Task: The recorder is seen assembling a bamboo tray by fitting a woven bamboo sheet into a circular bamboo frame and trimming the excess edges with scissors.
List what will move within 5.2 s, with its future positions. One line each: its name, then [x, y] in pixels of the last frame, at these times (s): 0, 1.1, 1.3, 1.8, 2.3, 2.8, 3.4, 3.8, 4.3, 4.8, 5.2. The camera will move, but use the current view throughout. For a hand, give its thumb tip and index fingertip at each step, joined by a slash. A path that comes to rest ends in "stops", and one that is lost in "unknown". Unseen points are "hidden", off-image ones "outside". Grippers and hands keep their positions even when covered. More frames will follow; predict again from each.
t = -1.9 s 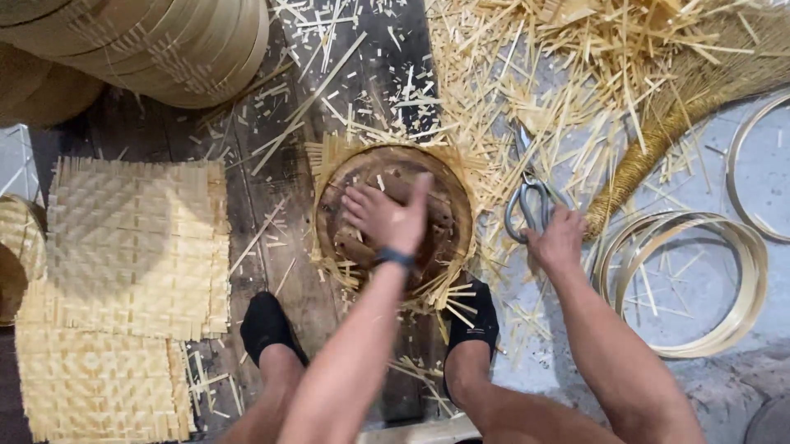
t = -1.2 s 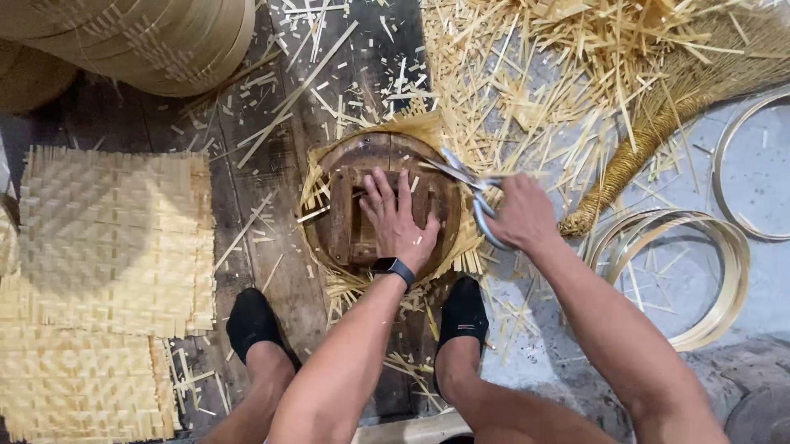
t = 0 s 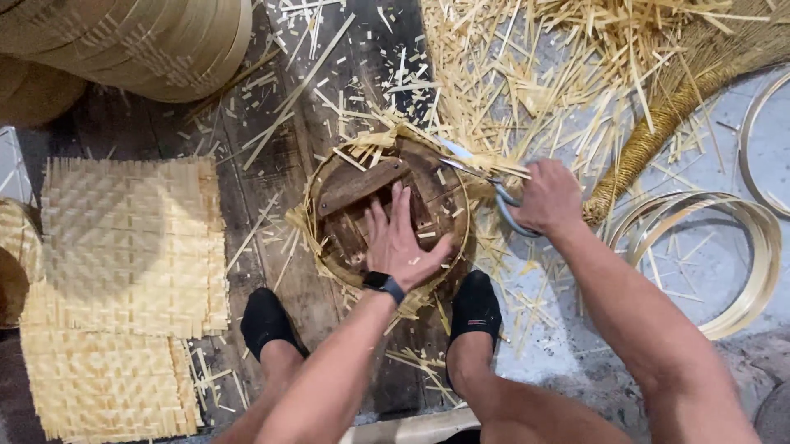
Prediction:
large metal scissors: [496, 183] [464, 164] [490, 175] [500, 170] [476, 175] [487, 172] [468, 173] [482, 182] [477, 176] [459, 166] [487, 163]
left hand: [437, 242]/[413, 190] [423, 277]/[410, 208] [402, 285]/[407, 216] [409, 277]/[396, 215] [431, 242]/[389, 184] [415, 267]/[409, 196] [440, 216]/[382, 197] [436, 236]/[392, 200] [430, 258]/[401, 211] [415, 273]/[406, 219] [396, 289]/[406, 232]
right hand: [499, 192]/[529, 175] [476, 183]/[511, 174] [504, 187]/[522, 176] [511, 190]/[528, 180] [493, 189]/[511, 177] [494, 186]/[519, 178] [481, 195]/[499, 169] [484, 198]/[507, 184] [487, 188]/[507, 172] [473, 180]/[497, 166] [489, 177]/[520, 171]

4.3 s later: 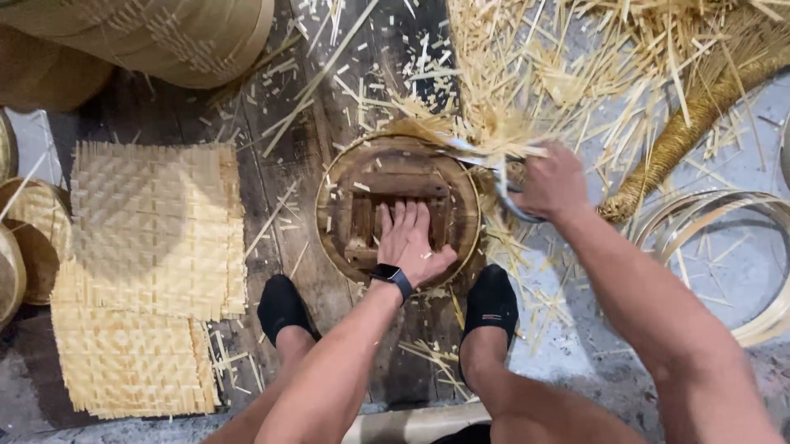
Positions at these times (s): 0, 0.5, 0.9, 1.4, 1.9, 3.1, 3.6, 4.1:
round woven bamboo tray: [397, 213] [398, 210] [397, 214] [392, 216] [395, 218] [397, 217] [416, 201] [412, 201]
round wooden mold: [397, 213] [398, 210] [397, 214] [392, 216] [395, 218] [394, 219] [414, 203] [412, 202]
large metal scissors: [496, 166] [478, 156] [508, 153] [511, 145] [534, 128] [569, 141] stops
left hand: [447, 250]/[417, 202] [430, 265]/[422, 210] [411, 281]/[422, 223] [383, 285]/[415, 234] [384, 271]/[413, 241] [343, 154]/[339, 154] [332, 223]/[339, 239] [362, 253]/[358, 252]
right hand: [507, 179]/[528, 163] [492, 170]/[518, 156] [509, 168]/[543, 162] [516, 166]/[539, 160] [536, 156]/[551, 144] [468, 240]/[470, 237] [485, 233]/[491, 226] [480, 232]/[492, 225]

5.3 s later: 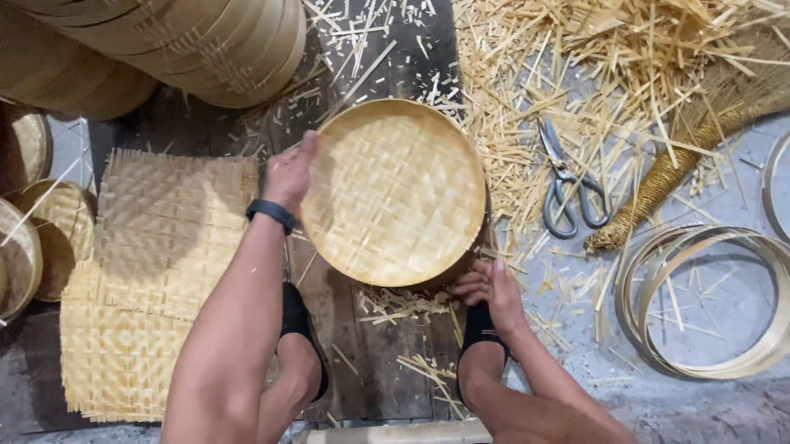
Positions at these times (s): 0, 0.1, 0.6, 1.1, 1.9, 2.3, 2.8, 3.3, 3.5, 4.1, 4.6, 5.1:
round woven bamboo tray: [393, 192] [405, 194] [445, 150] hidden hidden hidden hidden hidden hidden hidden hidden hidden
square woven bamboo sheet: [175, 232] [175, 232] [175, 232] [175, 232] [175, 232] [188, 234] [187, 137] [96, 243] [421, 236] [419, 217] [446, 224] [411, 221]
left hand: [310, 129]/[313, 149] [337, 136]/[326, 143] [410, 247]/[428, 224] outside [264, 222]/[201, 192] [245, 251]/[235, 255] [160, 300]/[156, 288] [207, 411]/[219, 361] [376, 332]/[382, 308] [356, 228]/[342, 230] [425, 292]/[425, 287] [356, 234]/[343, 227]
right hand: [503, 261]/[470, 260] [497, 276]/[474, 277] [488, 283]/[483, 286] [490, 287]/[484, 291] [493, 287]/[486, 292] [490, 283]/[485, 290] [521, 262]/[504, 271] [563, 249]/[531, 252] [559, 224]/[513, 223] [496, 223]/[527, 204] [417, 268]/[417, 226] [423, 262]/[424, 222]

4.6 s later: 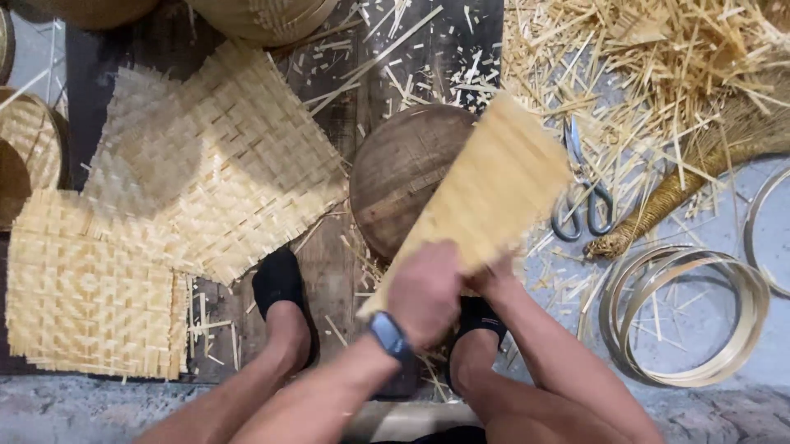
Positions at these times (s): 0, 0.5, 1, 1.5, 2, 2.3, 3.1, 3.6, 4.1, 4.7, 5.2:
square woven bamboo sheet: [479, 197] [432, 189] [411, 187] [446, 190] stops
bamboo hoop: hidden hidden [718, 326] outside [789, 360] outside [556, 147] [493, 213] [479, 258] [439, 170] [435, 170]
left hand: [445, 265]/[445, 260] [354, 198]/[338, 188] [335, 194]/[319, 189] [308, 168]/[249, 138] [713, 244]/[706, 241] [522, 251]/[567, 331] [298, 127]/[350, 144] [308, 120]/[329, 173] [352, 150]/[358, 191] [350, 174]/[346, 161] [354, 177]/[347, 166]
right hand: [426, 240]/[433, 197] [432, 235]/[441, 193] [652, 310]/[674, 313] outside outside [578, 309]/[725, 281] outside/[788, 140] outside/[684, 162] [662, 141]/[655, 184] [531, 169]/[540, 135] [519, 177]/[525, 165]

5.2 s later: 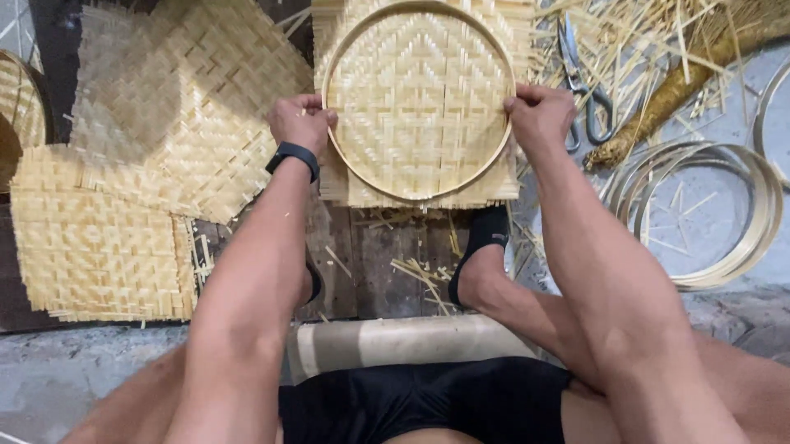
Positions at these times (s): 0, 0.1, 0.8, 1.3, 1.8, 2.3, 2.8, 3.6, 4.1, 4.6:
square woven bamboo sheet: [420, 101] [420, 101] [420, 101] [420, 101] [433, 91] [439, 89] [427, 107] [417, 117] [400, 116] [397, 106]
bamboo hoop: [418, 102] [420, 107] [422, 102] [421, 100] [430, 112] [432, 104] [421, 121] [415, 128] [399, 124] [390, 114]
left hand: [331, 117]/[322, 105] [331, 117]/[324, 105] [337, 108]/[328, 106] [352, 69]/[337, 56] [421, 1]/outside outside/[418, 21] [431, 0]/[415, 31] [335, 49]/[336, 76] [298, 56]/[304, 99] [290, 77]/[302, 87]
right hand: [509, 103]/[515, 89] [509, 101]/[515, 90] [512, 106]/[513, 100] [457, 143]/[479, 94] [424, 126]/[427, 104] [465, 5]/[464, 9] [493, 40]/[494, 53] [348, 18]/[385, 52] [472, 8]/outside [477, 103]/[479, 114]

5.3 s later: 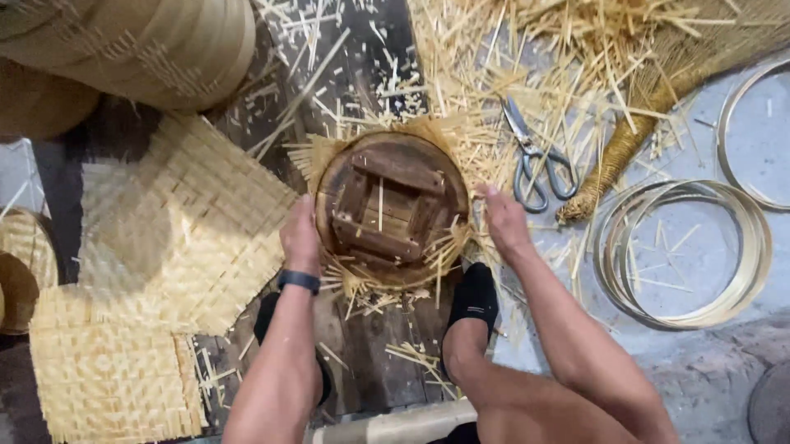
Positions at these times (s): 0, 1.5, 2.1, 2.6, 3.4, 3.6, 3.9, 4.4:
round wooden mold: [393, 207] [384, 222] [386, 226] [374, 222] [380, 225] [382, 228] [382, 233] [370, 229]
large metal scissors: [533, 153] [483, 188] [460, 177] [471, 174] [474, 179] [449, 172] [468, 178] [452, 173]
square woven bamboo sheet: [393, 207] [385, 223] [386, 229] [374, 223] [380, 226] [381, 229] [381, 233] [370, 230]
bamboo hoop: [393, 210] [384, 224] [386, 228] [374, 224] [380, 226] [382, 229] [382, 234] [370, 230]
left hand: [309, 206]/[300, 207] [423, 252]/[419, 194] [408, 273]/[432, 218] [431, 237]/[385, 204] [414, 279]/[401, 224] [413, 284]/[405, 228] [396, 297]/[404, 240] [423, 240]/[368, 201]
right hand: [496, 190]/[485, 187] [496, 198]/[509, 188] [469, 193]/[485, 162] [477, 194]/[502, 172] [486, 192]/[502, 181] [460, 186]/[485, 171] [476, 192]/[497, 176] [468, 188]/[488, 170]

